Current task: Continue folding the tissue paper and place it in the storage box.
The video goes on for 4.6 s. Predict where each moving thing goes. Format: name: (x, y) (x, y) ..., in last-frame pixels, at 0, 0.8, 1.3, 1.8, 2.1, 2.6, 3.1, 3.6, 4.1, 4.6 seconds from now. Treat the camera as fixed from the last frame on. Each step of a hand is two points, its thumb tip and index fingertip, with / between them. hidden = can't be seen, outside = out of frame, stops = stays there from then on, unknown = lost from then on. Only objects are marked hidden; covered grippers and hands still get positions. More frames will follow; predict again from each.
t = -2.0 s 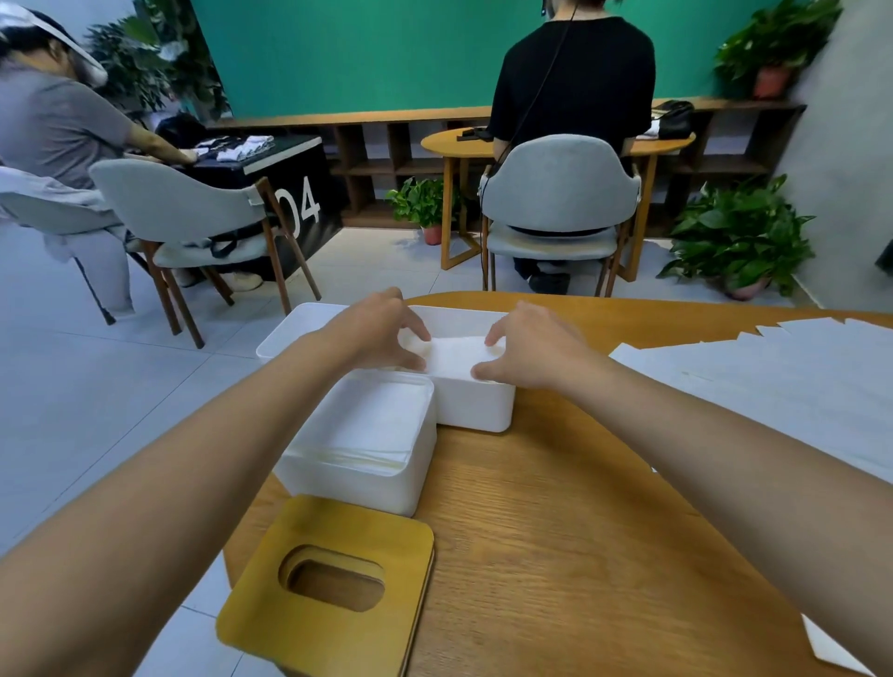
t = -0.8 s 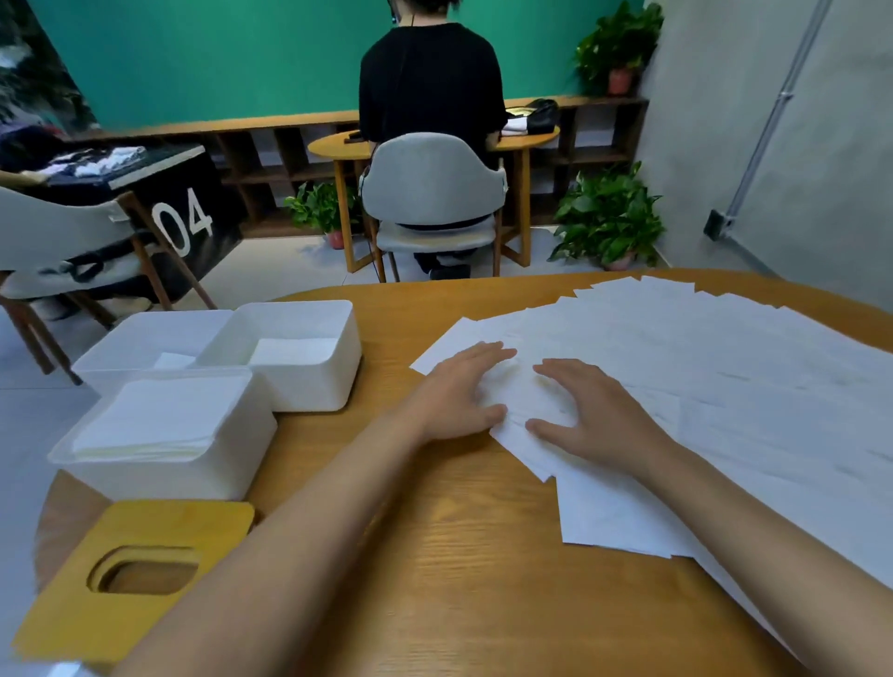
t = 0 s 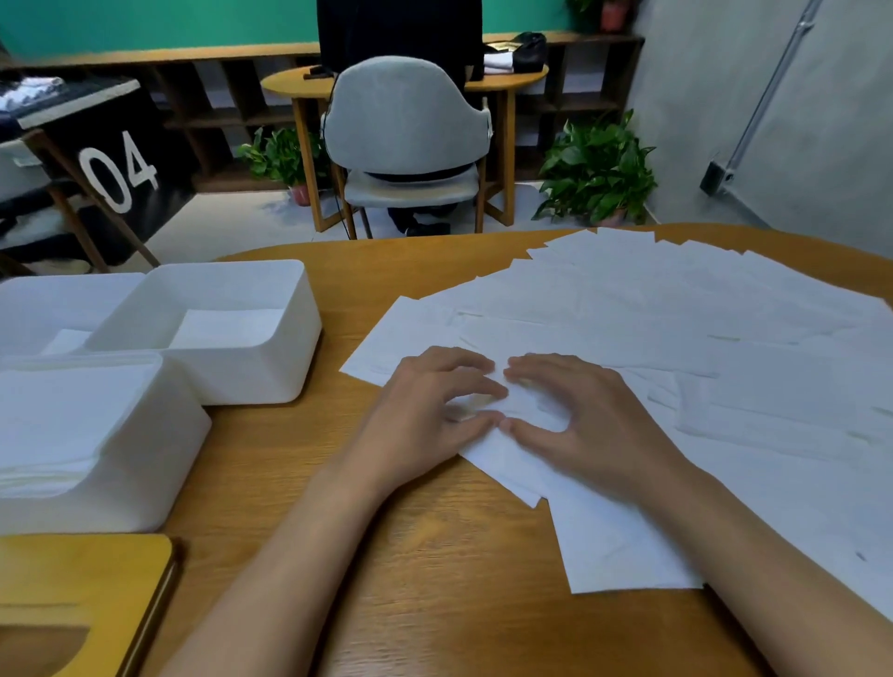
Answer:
stack of white tissues: (505, 402) (485, 390) (499, 357) (550, 359) (549, 359) (546, 356) (541, 353) (522, 369) (528, 370) (550, 362)
white tissue: hidden hidden hidden (577, 462) (577, 462) (597, 486) (538, 370) hidden hidden hidden
left hand: (498, 411)/(504, 392) (498, 390)/(504, 368) (458, 345)/(468, 346) (508, 412)/(492, 393) (559, 495)/(568, 449) (562, 465)/(577, 462) (452, 354)/(468, 353) (487, 365)/(487, 351) (496, 366)/(484, 333) (553, 457)/(547, 426)
right hand: (503, 423)/(503, 372) (523, 389)/(513, 372) (551, 369)/(569, 309) (571, 367)/(553, 351) (573, 365)/(554, 352) (580, 365)/(550, 353) (559, 356)/(555, 364) (547, 370)/(551, 310) (559, 368)/(574, 300) (576, 365)/(557, 341)

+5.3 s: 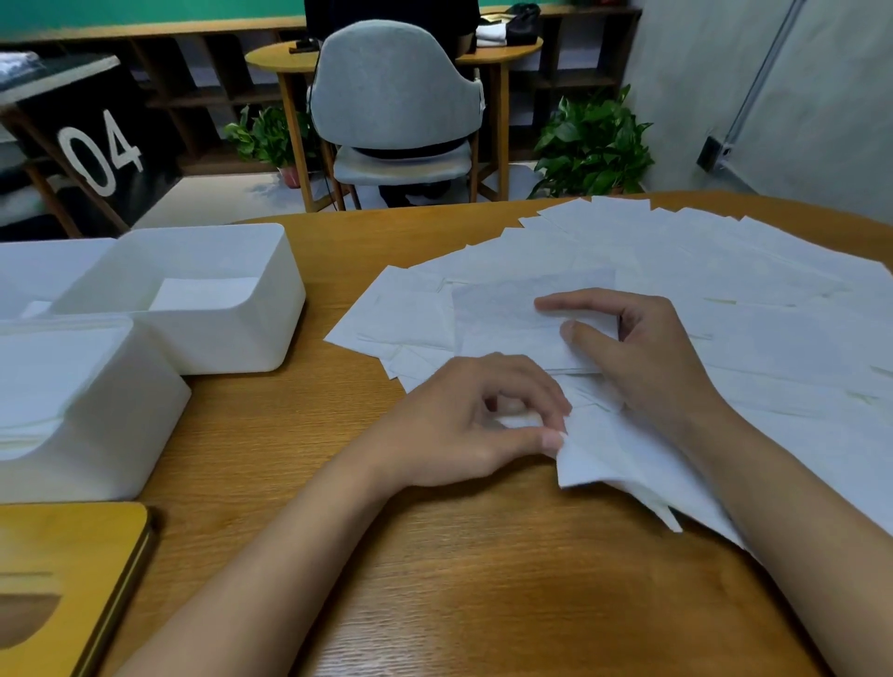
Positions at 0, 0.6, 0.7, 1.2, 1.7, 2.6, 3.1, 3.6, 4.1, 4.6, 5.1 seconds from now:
stack of white tissues: (533, 322) (529, 323) (526, 320) (531, 332) (513, 339) (533, 326) (542, 321) (530, 342) (517, 337) (520, 334) (538, 327)
white tissue: (621, 468) (625, 413) (618, 402) (536, 334) hidden hidden hidden hidden hidden hidden hidden
white tissue: hidden hidden hidden (562, 451) (562, 451) (562, 451) (558, 446) (523, 341) hidden hidden hidden
left hand: (556, 435)/(553, 433) (507, 374)/(512, 372) (496, 366)/(504, 365) (463, 310)/(475, 322) (476, 323)/(473, 311) (501, 341)/(467, 263) (506, 424)/(547, 410) (467, 320)/(481, 328) (466, 318)/(457, 292) (479, 325)/(458, 263) (598, 563)/(601, 494)
right hand: (570, 326)/(542, 303) (570, 300)/(541, 305) (576, 290)/(540, 307) (560, 321)/(548, 323) (544, 328)/(535, 313) (559, 333)/(536, 309) (567, 330)/(541, 306) (606, 293)/(527, 322) (540, 330)/(536, 275) (549, 339)/(526, 303) (568, 331)/(541, 307)

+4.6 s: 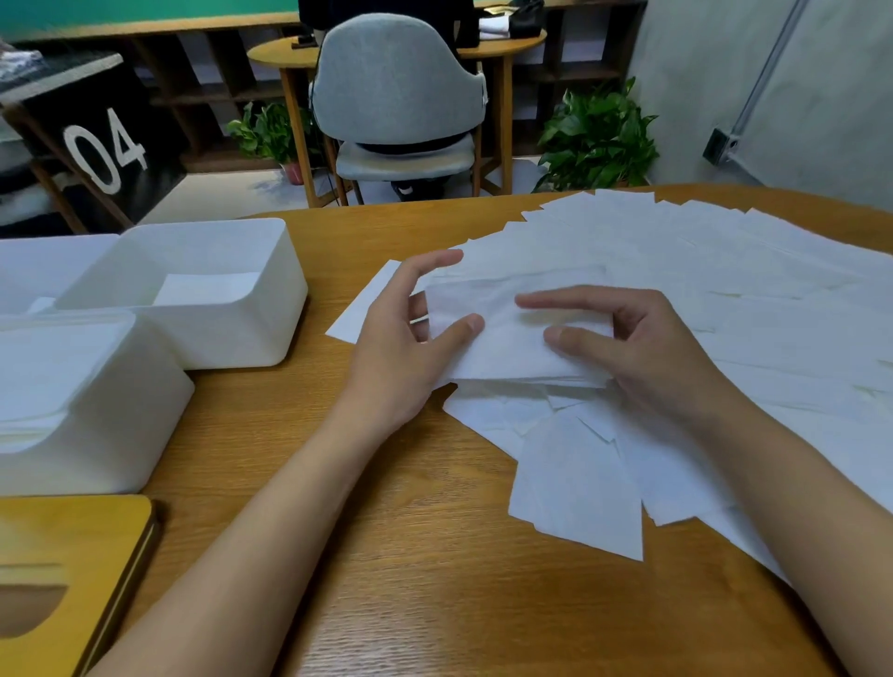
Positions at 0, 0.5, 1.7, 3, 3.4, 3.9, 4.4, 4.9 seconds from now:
stack of white tissues: (520, 327) (540, 320) (526, 333) (502, 341) (524, 327) (552, 306) (543, 314) (548, 309)
white tissue: (576, 487) (590, 499) (503, 352) hidden hidden hidden hidden hidden
white tissue: hidden hidden hidden (504, 423) (504, 423) (504, 423) (502, 402) (511, 364)
left hand: (479, 318)/(458, 256) (599, 555)/(602, 487) (489, 326)/(486, 306) (502, 322)/(484, 304) (502, 318)/(475, 258) (523, 367)/(502, 331) (521, 410)/(519, 411) (500, 351)/(497, 351)
right hand: (550, 332)/(527, 295) (570, 324)/(542, 300) (543, 332)/(535, 334) (524, 329)/(527, 258) (550, 313)/(581, 221) (577, 316)/(555, 282) (571, 321)/(546, 295) (573, 318)/(546, 288)

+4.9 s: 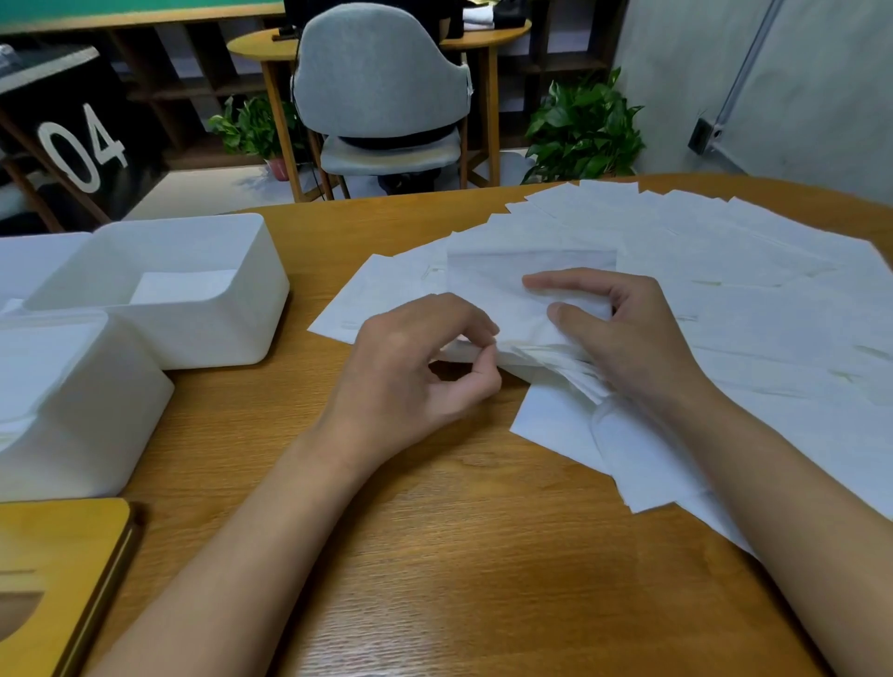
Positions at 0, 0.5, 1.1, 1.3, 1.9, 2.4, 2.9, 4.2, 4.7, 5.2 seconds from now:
stack of white tissues: (530, 300) (510, 317) (498, 327) (502, 327) (506, 318) (529, 307) (523, 310) (505, 323) (504, 312) (550, 284)
white tissue: (491, 356) (504, 333) hidden hidden hidden hidden hidden hidden hidden hidden
white tissue: hidden hidden hidden hidden hidden (499, 395) (519, 392) (505, 323) hidden hidden
left hand: (482, 344)/(478, 344) (424, 274)/(427, 287) (470, 313)/(457, 297) (477, 316)/(462, 298) (471, 309)/(450, 257) (515, 371)/(501, 339) (510, 383)/(510, 382) (467, 312)/(447, 278) (465, 301)/(437, 248) (500, 397)/(488, 349)
right hand: (556, 309)/(527, 280) (515, 307)/(512, 323) (513, 317)/(523, 237) (513, 317)/(530, 228) (533, 304)/(563, 219) (554, 310)/(528, 280) (550, 315)/(521, 288) (525, 309)/(528, 239) (531, 311)/(512, 274) (571, 292)/(550, 262)

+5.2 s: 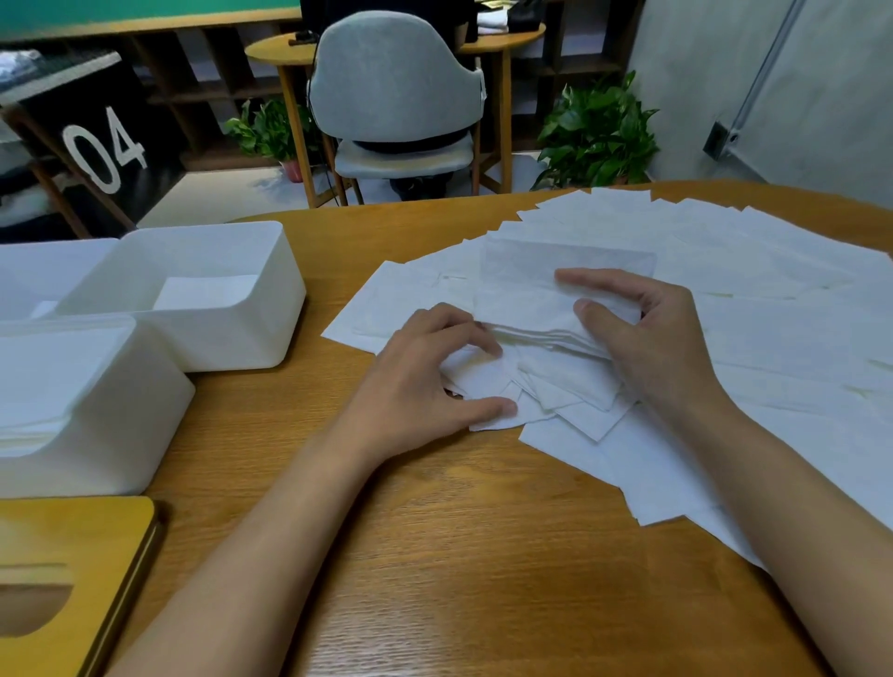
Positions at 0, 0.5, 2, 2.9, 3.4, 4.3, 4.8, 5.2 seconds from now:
stack of white tissues: (562, 295) (556, 299) (509, 345) (553, 305) (544, 307) (540, 310) (522, 319) (496, 355)
white tissue: (491, 374) (512, 360) (502, 358) hidden hidden hidden hidden hidden
white tissue: hidden hidden hidden (492, 396) (502, 393) (528, 374) (495, 373) (496, 358)
left hand: (512, 405)/(500, 358) (474, 343)/(480, 347) (483, 319)/(457, 277) (507, 401)/(499, 368) (494, 392)/(497, 388) (493, 350)/(493, 355) (492, 321)/(490, 301) (480, 323)/(476, 277)
right hand: (583, 303)/(563, 273) (575, 308)/(554, 278) (521, 337)/(535, 237) (578, 312)/(553, 286) (569, 314)/(542, 292) (556, 320)/(536, 297) (514, 349)/(517, 342) (503, 348)/(510, 257)

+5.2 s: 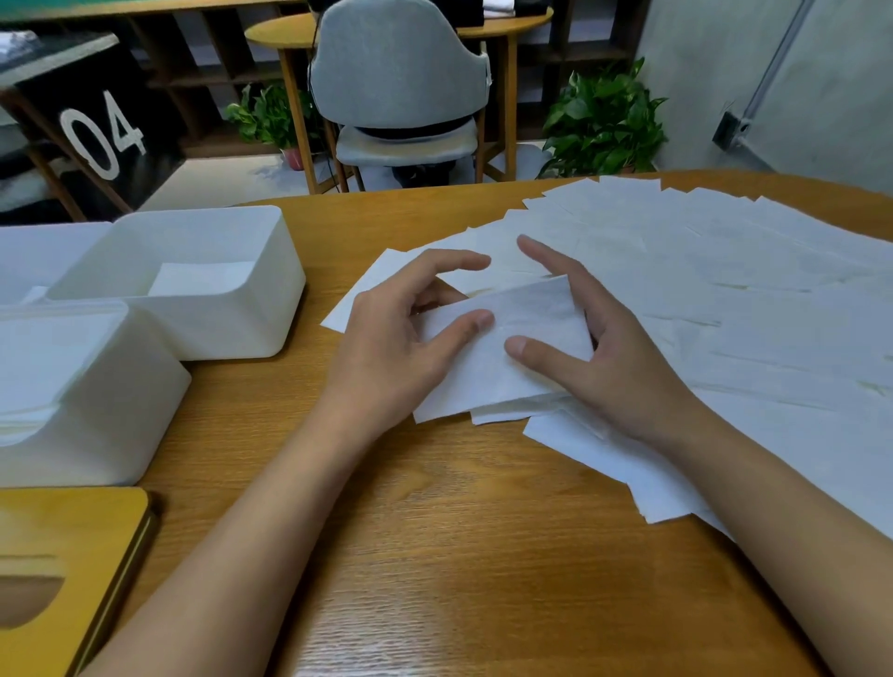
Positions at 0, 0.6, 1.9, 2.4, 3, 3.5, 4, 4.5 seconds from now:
stack of white tissues: (502, 346) (516, 323) (551, 299) (561, 291) (523, 308) (520, 328) (499, 359) (522, 345)
white tissue: hidden hidden (431, 351) (446, 341) (483, 372) (504, 370) (499, 363) hidden
left hand: (487, 313)/(483, 264) (481, 289)/(458, 248) (420, 321)/(436, 318) (427, 319)/(431, 328) (460, 322)/(480, 329) (488, 335)/(497, 290) (494, 314)/(492, 291) (456, 277)/(449, 266)
right hand: (510, 339)/(519, 243) (547, 306)/(579, 205) (580, 308)/(549, 286) (585, 302)/(556, 277) (536, 346)/(511, 316) (534, 309)/(530, 344) (510, 339)/(516, 245) (553, 305)/(569, 210)

